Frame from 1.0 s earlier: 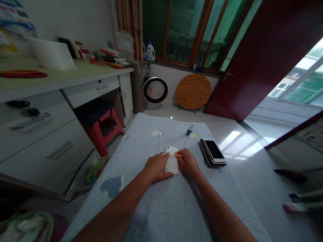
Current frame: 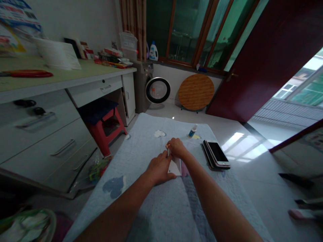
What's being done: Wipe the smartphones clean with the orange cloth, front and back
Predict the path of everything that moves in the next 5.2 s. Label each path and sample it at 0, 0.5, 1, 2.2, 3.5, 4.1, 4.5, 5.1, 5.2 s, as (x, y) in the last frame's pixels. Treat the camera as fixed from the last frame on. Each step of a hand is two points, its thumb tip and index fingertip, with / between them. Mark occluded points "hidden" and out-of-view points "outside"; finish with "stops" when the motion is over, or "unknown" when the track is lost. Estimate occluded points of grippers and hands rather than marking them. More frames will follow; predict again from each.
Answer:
orange cloth: (168, 146) (179, 146) (182, 158) (169, 174) (176, 151) (168, 146) stops
left hand: (175, 177)/(173, 159) (176, 176)/(173, 156) (176, 175)/(173, 155) (169, 165)/(174, 158) (172, 175)/(175, 157) (171, 174)/(173, 160) (171, 174)/(174, 159) (171, 174)/(168, 150) (171, 174)/(167, 147)
right hand: (168, 147)/(167, 147) (179, 146)/(177, 146) (182, 158)/(180, 158) (167, 171)/(166, 173) (178, 152)/(174, 151) (169, 147)/(167, 148) (167, 153)/(164, 152) (168, 148)/(165, 149) (168, 149)/(165, 151)

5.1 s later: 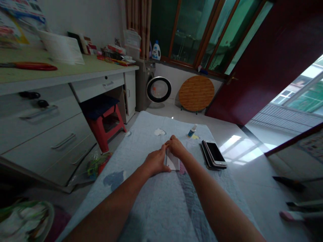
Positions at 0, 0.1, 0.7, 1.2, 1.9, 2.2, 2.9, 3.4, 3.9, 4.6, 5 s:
orange cloth: (168, 145) (168, 146) hidden hidden hidden hidden hidden (171, 149) (173, 163) (169, 146) (168, 145)
left hand: (170, 171)/(168, 148) (169, 171)/(166, 145) (168, 169)/(171, 150) (169, 173)/(171, 158) (168, 174)/(172, 157) (171, 173)/(172, 158) (170, 169)/(168, 143) (170, 169)/(169, 154) (171, 170)/(171, 153) (170, 170)/(174, 156) (170, 169)/(174, 158)
right hand: (167, 146)/(164, 147) (167, 147)/(164, 148) (168, 167)/(165, 171) (166, 167)/(163, 167) (167, 168)/(164, 169) (168, 166)/(164, 166) (166, 149)/(165, 150) (171, 149)/(168, 149) (172, 164)/(170, 165) (169, 147)/(167, 147) (167, 150)/(165, 150)

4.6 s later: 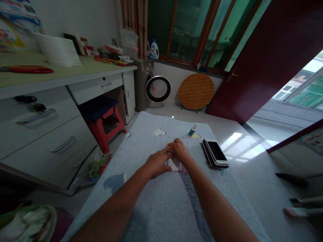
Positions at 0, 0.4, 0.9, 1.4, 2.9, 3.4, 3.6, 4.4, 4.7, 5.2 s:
orange cloth: (170, 146) (169, 145) (167, 145) (174, 143) (180, 146) (171, 143) (168, 144) (170, 144) (169, 146) (168, 149)
left hand: (171, 170)/(175, 157) (171, 169)/(175, 159) (173, 172)/(174, 160) (172, 170)/(173, 159) (172, 172)/(174, 160) (172, 171)/(173, 160) (172, 171)/(174, 159) (172, 171)/(170, 163) (172, 170)/(172, 159) (172, 170)/(171, 162)
right hand: (169, 148)/(168, 148) (168, 150)/(166, 150) (168, 145)/(166, 146) (176, 144)/(172, 144) (180, 147)/(179, 148) (172, 143)/(169, 145) (169, 143)/(167, 145) (170, 146)/(167, 148) (168, 154)/(166, 155) (168, 151)/(166, 153)

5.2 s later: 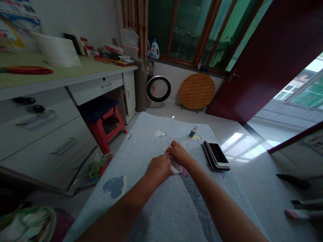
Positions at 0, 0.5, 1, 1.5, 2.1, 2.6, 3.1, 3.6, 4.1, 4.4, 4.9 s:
orange cloth: (169, 151) (168, 146) (177, 146) (178, 153) (177, 155) (175, 151) (174, 148) (169, 149) (177, 146) (179, 150) (179, 173)
left hand: (173, 173)/(172, 164) (173, 173)/(171, 166) (173, 174)/(171, 165) (173, 173)/(171, 165) (172, 173)/(172, 164) (172, 173)/(172, 154) (171, 174)/(171, 159) (172, 173)/(172, 162) stops
right hand: (168, 153)/(166, 154) (170, 146)/(167, 148) (179, 147)/(175, 147) (180, 154)/(177, 155) (178, 156)/(175, 157) (173, 161)/(171, 163) (174, 149)/(171, 150) (170, 150)/(167, 151) (179, 146)/(175, 146) (178, 151)/(176, 150) (182, 175)/(178, 178)

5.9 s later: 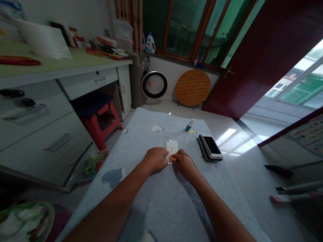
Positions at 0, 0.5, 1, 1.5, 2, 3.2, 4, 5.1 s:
white smartphone: (172, 151) (173, 151) (172, 152) (172, 152) (172, 151) (172, 152) (172, 152) (176, 146)
orange cloth: (172, 159) (174, 143) (169, 154) (168, 145) (176, 163) (176, 163) (188, 164) (196, 167)
left hand: (167, 161)/(169, 156) (168, 164)/(169, 153) (168, 164)/(169, 142) (167, 163)/(168, 138) (167, 164)/(170, 150) (168, 164)/(170, 151) (170, 167)/(171, 149) (173, 154)/(174, 144)
right hand: (173, 159)/(170, 161) (174, 145)/(171, 144) (170, 154)/(167, 155) (166, 148)/(164, 149) (175, 165)/(171, 166) (177, 165)/(174, 166) (190, 160)/(189, 160) (176, 162)/(173, 155)

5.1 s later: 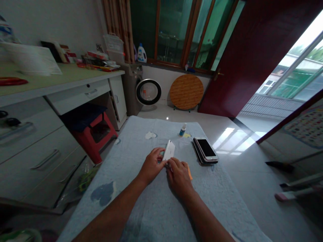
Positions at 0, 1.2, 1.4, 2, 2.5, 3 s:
white smartphone: (169, 152) (171, 157) (170, 158) (168, 158) (183, 149) (207, 148)
left hand: (166, 161)/(166, 150) (171, 173)/(171, 155) (171, 177)/(168, 155) (155, 157)/(158, 146) (155, 156)/(157, 146) (161, 159)/(163, 152)
right hand: (170, 169)/(166, 162) (178, 166)/(176, 156) (177, 167)/(175, 157) (162, 162)/(172, 151) (180, 153)/(187, 141) (205, 147)/(209, 141)

